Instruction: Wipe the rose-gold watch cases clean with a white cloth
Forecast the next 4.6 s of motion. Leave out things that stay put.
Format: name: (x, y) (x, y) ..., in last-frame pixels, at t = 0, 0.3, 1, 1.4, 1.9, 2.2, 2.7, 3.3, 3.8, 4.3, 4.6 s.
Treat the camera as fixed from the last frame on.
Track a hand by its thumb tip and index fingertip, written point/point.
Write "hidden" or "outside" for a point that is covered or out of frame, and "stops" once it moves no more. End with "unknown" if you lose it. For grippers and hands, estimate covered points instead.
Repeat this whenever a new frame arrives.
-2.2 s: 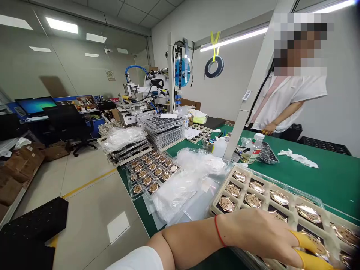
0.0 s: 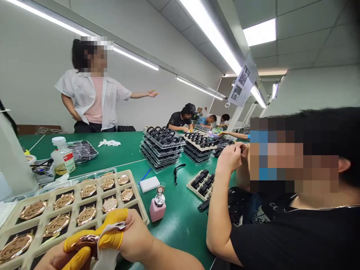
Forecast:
white cloth: (108, 251) (109, 246) (117, 222) (108, 244) (95, 264) outside outside (113, 245) outside (184, 195) (177, 193)
rose-gold watch case: (86, 241) (93, 232) (104, 225) (100, 240) (97, 257) (96, 269) (94, 267) (106, 236) (85, 253) (77, 241) (128, 206)
right hand: (88, 264)/(103, 242) (101, 223)/(100, 222) (104, 225)/(104, 212) (103, 241)/(84, 238) outside/(80, 269) outside outside (114, 224)/(106, 235) (84, 269)/outside (180, 184)/(177, 181) (170, 181)/(168, 179)

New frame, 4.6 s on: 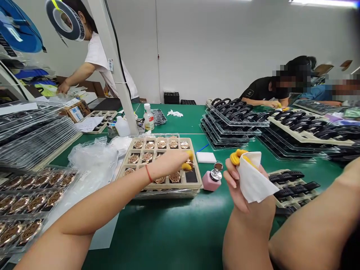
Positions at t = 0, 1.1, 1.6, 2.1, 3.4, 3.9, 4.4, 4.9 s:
white cloth: (255, 178) (206, 167) (210, 160) (211, 161) (214, 158) (181, 172) (175, 178) (176, 179)
rose-gold watch case: (187, 166) (189, 174) stops
rose-gold watch case: (133, 158) (133, 158) (133, 158) (133, 158) (132, 158) (170, 167) (171, 174) (173, 178)
right hand: (247, 160)/(241, 157) (210, 155)/(215, 159) (208, 151)/(210, 154) (209, 151)/(212, 152) (208, 152)/(215, 146) (174, 172)/(175, 165) (175, 178)/(165, 170) (174, 168)/(171, 167)

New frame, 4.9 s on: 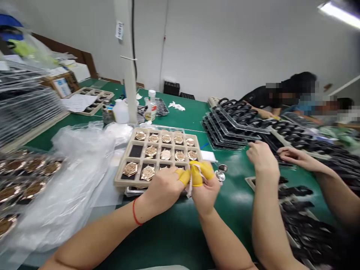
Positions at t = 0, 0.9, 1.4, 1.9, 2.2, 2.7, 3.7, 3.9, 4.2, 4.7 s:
white cloth: (191, 182) (200, 187) (215, 180) (198, 180) (195, 193) (191, 198) (192, 203) (193, 199) (202, 182) (197, 181)
rose-gold watch case: (188, 180) (179, 177) (187, 176) (184, 174) (183, 181) (180, 187) (192, 189) (186, 187) (179, 170) (182, 173)
left hand: (180, 177)/(179, 186) (170, 183)/(181, 177) (196, 181)/(189, 174) (182, 179)/(186, 174) (180, 180)/(185, 176) (176, 188)/(185, 188) (190, 192)/(188, 186) (181, 185)/(183, 183) (183, 172)/(182, 167) (179, 175)/(180, 172)
right hand: (190, 169)/(185, 168) (192, 175)/(186, 173) (213, 158)/(205, 161) (189, 176)/(184, 172) (190, 178)/(186, 180) (177, 200)/(180, 195) (194, 175)/(189, 174) (180, 175)/(178, 172) (197, 164)/(192, 164) (188, 176)/(183, 174)

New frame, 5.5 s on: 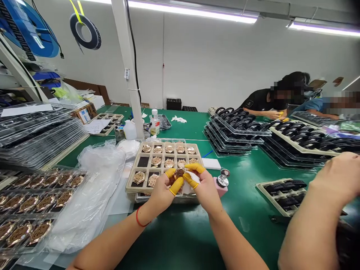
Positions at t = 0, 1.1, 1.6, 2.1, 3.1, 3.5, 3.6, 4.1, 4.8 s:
white cloth: (190, 181) (193, 192) (201, 182) (199, 190) (200, 195) (200, 185) (194, 187) (196, 184) (199, 195)
rose-gold watch case: (180, 176) (185, 180) (178, 185) (186, 190) (186, 187) (186, 185) (182, 183) (180, 178) (181, 184)
left hand: (188, 179)/(185, 179) (181, 177)/(187, 194) (177, 182)/(174, 202) (188, 196)/(174, 207) (187, 184)/(185, 199) (191, 190)/(181, 199) (186, 190)/(177, 198) (186, 181)/(185, 182) (175, 183)/(182, 178)
right hand: (181, 176)/(184, 169) (185, 186)/(187, 181) (198, 169)/(192, 163) (190, 188)/(190, 182) (193, 185)/(190, 183) (195, 176)/(192, 172) (188, 181)/(187, 172) (188, 179)/(180, 180) (187, 192)/(185, 186)

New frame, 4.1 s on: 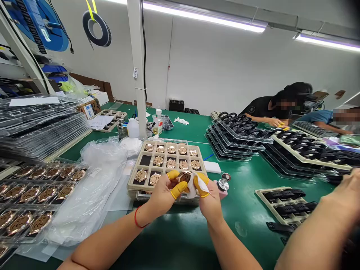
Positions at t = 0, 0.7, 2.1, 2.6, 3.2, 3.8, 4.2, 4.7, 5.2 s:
white cloth: (199, 185) (203, 196) (194, 186) (191, 187) (188, 190) (188, 191) (191, 187) (189, 190) (237, 177)
rose-gold watch case: (184, 178) (186, 184) (182, 172) (180, 178) (184, 180) (178, 181) (147, 159) stops
left hand: (190, 182)/(188, 183) (179, 182)/(186, 178) (183, 176)/(183, 167) (186, 190)/(189, 172) (183, 190)/(188, 176) (182, 192)/(187, 176) (146, 156)/(150, 154) (158, 162)/(159, 162) (159, 161)/(157, 158)
right hand: (191, 180)/(184, 180) (191, 192)/(190, 186) (181, 180)/(181, 175) (179, 188)/(175, 177) (177, 186)/(176, 172) (185, 178)/(180, 188) (187, 172)/(183, 176) (185, 177)/(186, 179) (240, 166)/(238, 170)

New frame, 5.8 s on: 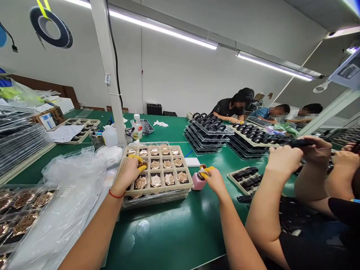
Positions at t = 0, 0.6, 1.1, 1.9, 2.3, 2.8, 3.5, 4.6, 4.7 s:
white cloth: (203, 173) (186, 164) (176, 166) (178, 169) (174, 180) (172, 177) (172, 177) (175, 178) (174, 180)
rose-gold watch case: (142, 165) (161, 168) (167, 170) (172, 172) (168, 174) (166, 176) (164, 166) (168, 169) (166, 170)
left hand: (143, 165)/(141, 162) (167, 171)/(165, 172) (168, 177)/(171, 176) (169, 180)/(174, 179) (163, 180)/(162, 184) (158, 183)/(161, 187) (164, 175)/(164, 167) (164, 178)/(168, 175) (162, 175)/(167, 171)
right hand: (202, 174)/(201, 176) (179, 164)/(178, 161) (170, 171)/(168, 168) (169, 165)/(168, 171) (171, 174)/(167, 173) (162, 169)/(160, 169) (163, 174)/(162, 171) (170, 177)/(168, 170) (166, 177)/(164, 169)

